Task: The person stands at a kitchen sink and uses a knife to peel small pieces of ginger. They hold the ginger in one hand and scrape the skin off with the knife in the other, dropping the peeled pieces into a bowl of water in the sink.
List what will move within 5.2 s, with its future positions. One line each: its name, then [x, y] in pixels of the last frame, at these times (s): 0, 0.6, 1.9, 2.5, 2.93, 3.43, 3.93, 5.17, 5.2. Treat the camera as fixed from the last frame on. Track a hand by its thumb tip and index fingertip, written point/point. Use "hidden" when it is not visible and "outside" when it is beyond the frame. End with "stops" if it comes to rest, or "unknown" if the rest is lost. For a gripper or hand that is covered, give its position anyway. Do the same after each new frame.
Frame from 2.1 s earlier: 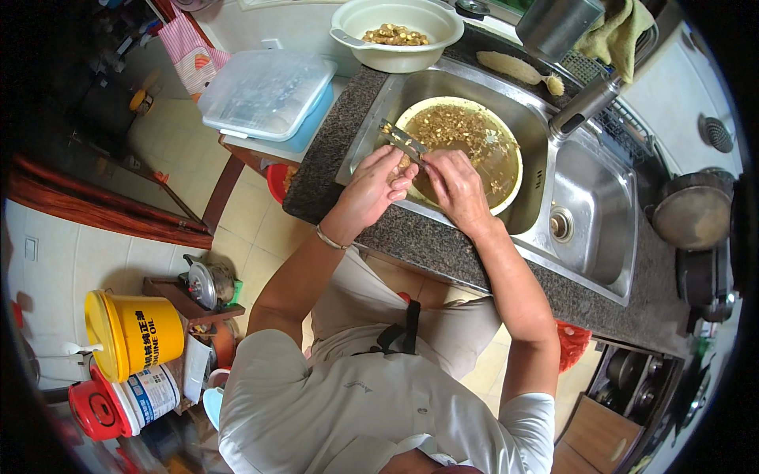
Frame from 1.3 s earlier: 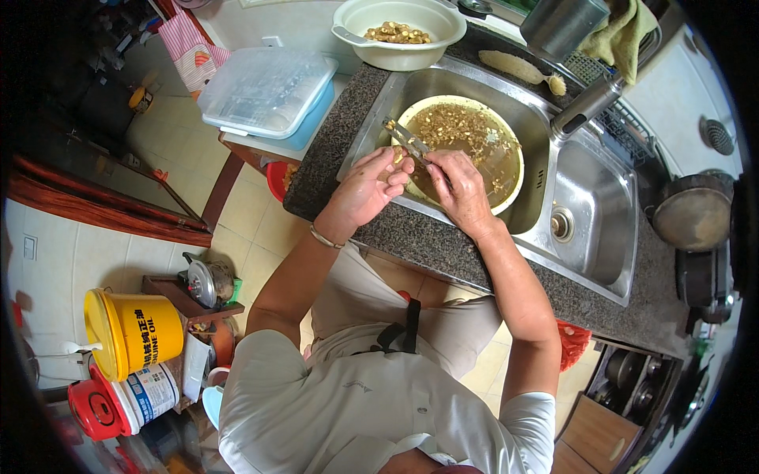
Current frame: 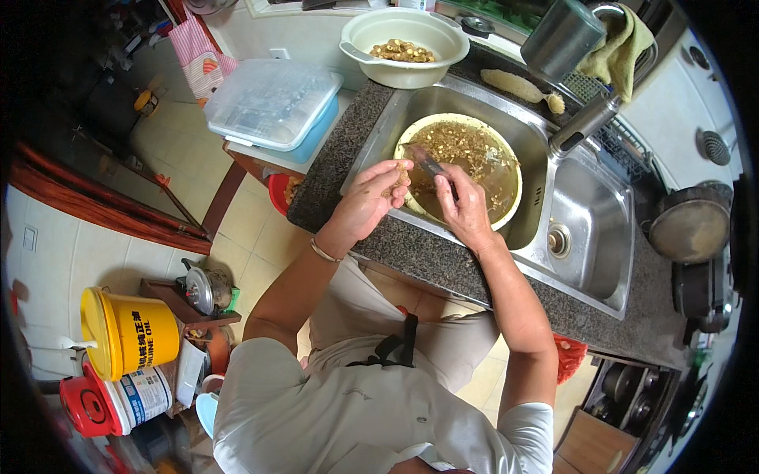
small steel peeler knife: [428, 164] [419, 172] [408, 179] [412, 179] [426, 169] [421, 169] [414, 179] [427, 164] [428, 164]
finger-shaped ginger piece: [402, 178] [406, 178] [405, 168] [411, 170] [418, 173] [410, 175] [411, 176] stops
left hand: [398, 171]/[410, 169] [405, 176]/[411, 177] [400, 173]/[411, 165] [409, 179]/[421, 169] [412, 176]/[422, 168] [406, 173]/[417, 166] [407, 180]/[419, 171] [414, 177]/[425, 163] [413, 177]/[425, 163]
right hand: [440, 181]/[440, 170] [432, 187]/[435, 185] [433, 193]/[428, 171] [429, 191]/[425, 169] [431, 184]/[426, 171] [430, 185]/[425, 172] [428, 194]/[425, 171] [433, 186]/[430, 172] [434, 186]/[431, 171]

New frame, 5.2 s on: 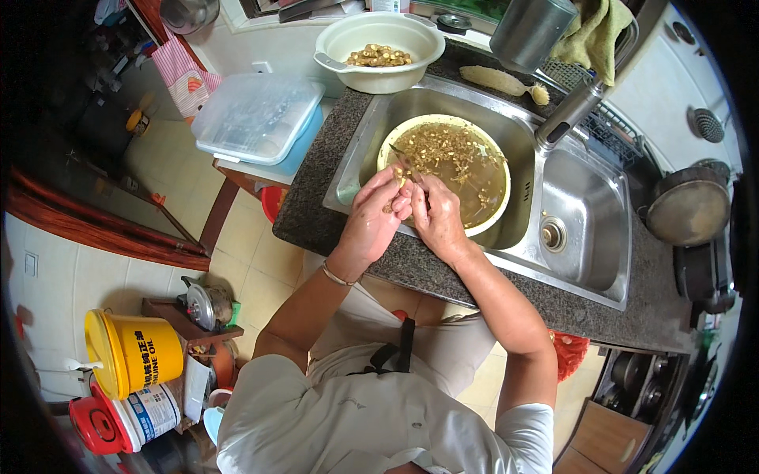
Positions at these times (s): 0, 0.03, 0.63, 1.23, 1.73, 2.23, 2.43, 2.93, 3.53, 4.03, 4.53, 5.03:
small steel peeler knife: [409, 168] [410, 168] [398, 183] [405, 177] [398, 189] [406, 175] [402, 179] [403, 181] [400, 182] [399, 179] [398, 176] [387, 180]
finger-shaped ginger piece: [397, 184] [398, 184] [388, 190] [387, 194] [383, 199] [379, 190] [372, 191] [382, 187] [385, 184] [385, 185] [381, 182] [384, 196]
left hand: [396, 183]/[406, 168] [395, 183]/[406, 167] [386, 181]/[403, 170] [385, 181]/[405, 171] [380, 178]/[400, 172] [374, 174]/[391, 167] [370, 172]/[384, 170] [373, 179]/[385, 176] [379, 176]/[393, 170] [377, 180]/[387, 169] [375, 180]/[385, 171] [382, 187]/[386, 183]
right hand: [417, 190]/[413, 176] [417, 190]/[413, 176] [411, 199]/[408, 187] [415, 194]/[412, 182] [409, 202]/[406, 190] [417, 194]/[416, 185] [416, 196]/[414, 188] [413, 198]/[412, 190] [409, 198]/[410, 195] [409, 194]/[411, 195] [417, 196]/[412, 178] [413, 202]/[406, 171]

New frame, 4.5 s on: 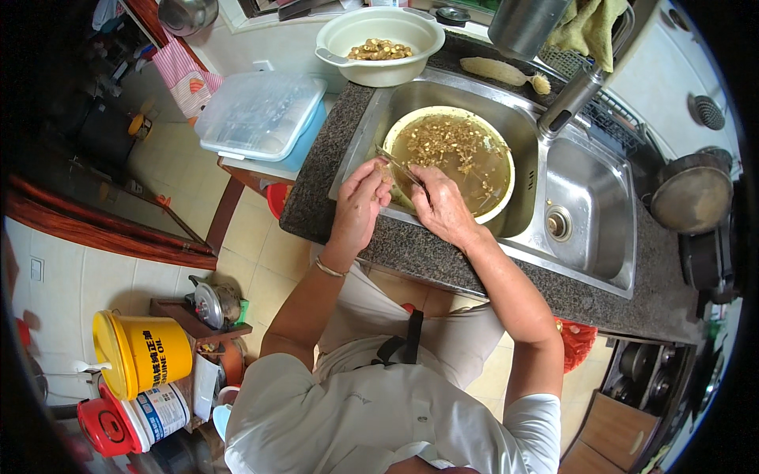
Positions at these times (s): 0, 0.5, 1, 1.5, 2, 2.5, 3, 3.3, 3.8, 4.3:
small steel peeler knife: [401, 167] [390, 170] [419, 143] [411, 154] [398, 167] [408, 157] [405, 156] [400, 161] [417, 152] [406, 162]
finger-shaped ginger piece: [384, 173] [387, 187] [370, 187] [384, 168] [387, 172] [395, 170] stops
left hand: [379, 171]/[387, 162] [386, 178]/[389, 174] [369, 173]/[378, 165] [384, 171]/[391, 157] [389, 175]/[395, 164] [392, 177]/[397, 164] [398, 179]/[401, 166] [401, 181]/[403, 168] [402, 181]/[404, 167] [393, 176]/[399, 170]
right hand: [421, 186]/[415, 168] [417, 192]/[409, 162] [439, 175]/[436, 145] [426, 180]/[420, 160] [414, 185]/[412, 179] [418, 177]/[424, 178] [418, 175]/[427, 177] [415, 179]/[424, 181] [426, 172]/[432, 176] [416, 180]/[421, 182]

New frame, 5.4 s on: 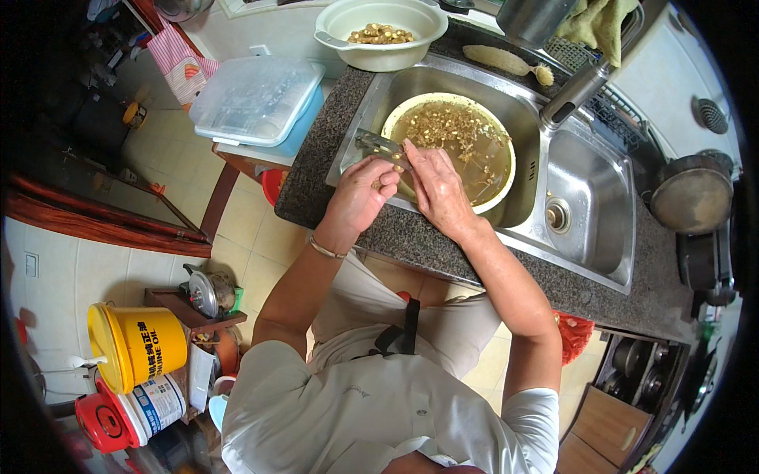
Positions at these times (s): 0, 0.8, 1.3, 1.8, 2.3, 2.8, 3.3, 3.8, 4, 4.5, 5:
small steel peeler knife: [385, 148] [409, 139] [398, 146] [404, 143] [396, 145] [400, 146] [413, 140] [401, 146] [402, 141] [414, 136] [409, 138]
finger-shaped ginger piece: [390, 173] [388, 159] [389, 157] [392, 161] [383, 167] [384, 167] [397, 162] [397, 167] [396, 166] [390, 168] [389, 165]
right hand: [416, 173]/[408, 142] [427, 163]/[422, 146] [415, 167]/[416, 161] [416, 162]/[420, 162] [410, 165]/[414, 165] [415, 163]/[418, 164] [421, 159]/[426, 160] [414, 166]/[418, 167] [416, 161]/[421, 161] stops

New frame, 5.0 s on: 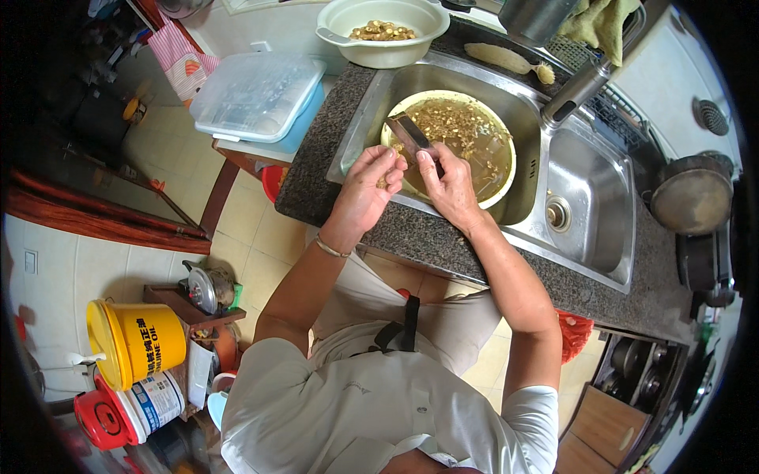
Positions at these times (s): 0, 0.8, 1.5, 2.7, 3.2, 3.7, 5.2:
small steel peeler knife: [412, 135] [408, 142] [406, 145] [404, 143] [401, 145] [400, 146] [395, 150]
left hand: [389, 153]/[392, 151] [404, 162]/[408, 151] [408, 166]/[409, 154] [383, 154]/[398, 154] [391, 156]/[406, 156] [387, 154]/[405, 153] [383, 152]/[400, 150]

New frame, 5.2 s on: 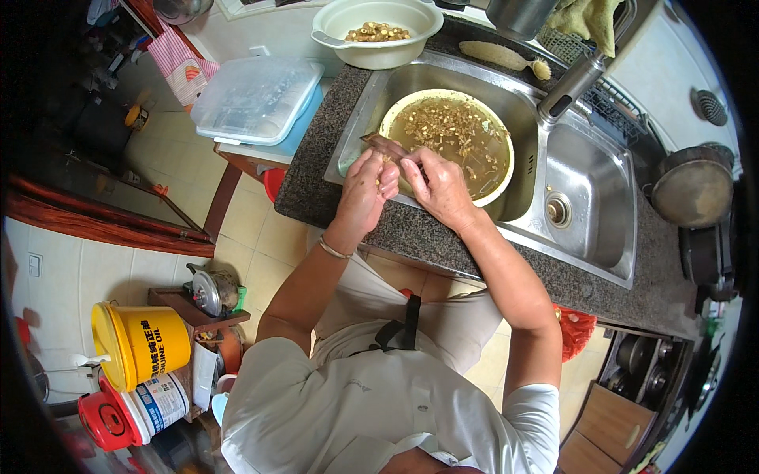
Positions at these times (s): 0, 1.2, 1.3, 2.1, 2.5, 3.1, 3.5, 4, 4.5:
small steel peeler knife: [390, 149] [445, 110] [453, 108] [453, 108] [456, 105] [459, 107] [448, 111] [442, 116] [443, 118]
finger-shaped ginger piece: [384, 169] [419, 142] [425, 144] [429, 153] [383, 51] hidden hidden hidden hidden
left hand: [379, 152]/[396, 149] [418, 148]/[425, 148] [422, 151]/[426, 149] [431, 148]/[423, 160] [386, 37]/[404, 49] [406, 90]/[419, 85] [413, 104]/[423, 107] [411, 115]/[419, 115] [424, 125]/[427, 115]
right hand: [407, 164]/[414, 164] [445, 134]/[448, 139] [451, 131]/[453, 136] [456, 125]/[459, 130] [460, 124]/[461, 128] [461, 125]/[462, 128] [453, 129]/[455, 133] [449, 134]/[450, 137] [451, 135]/[453, 139]

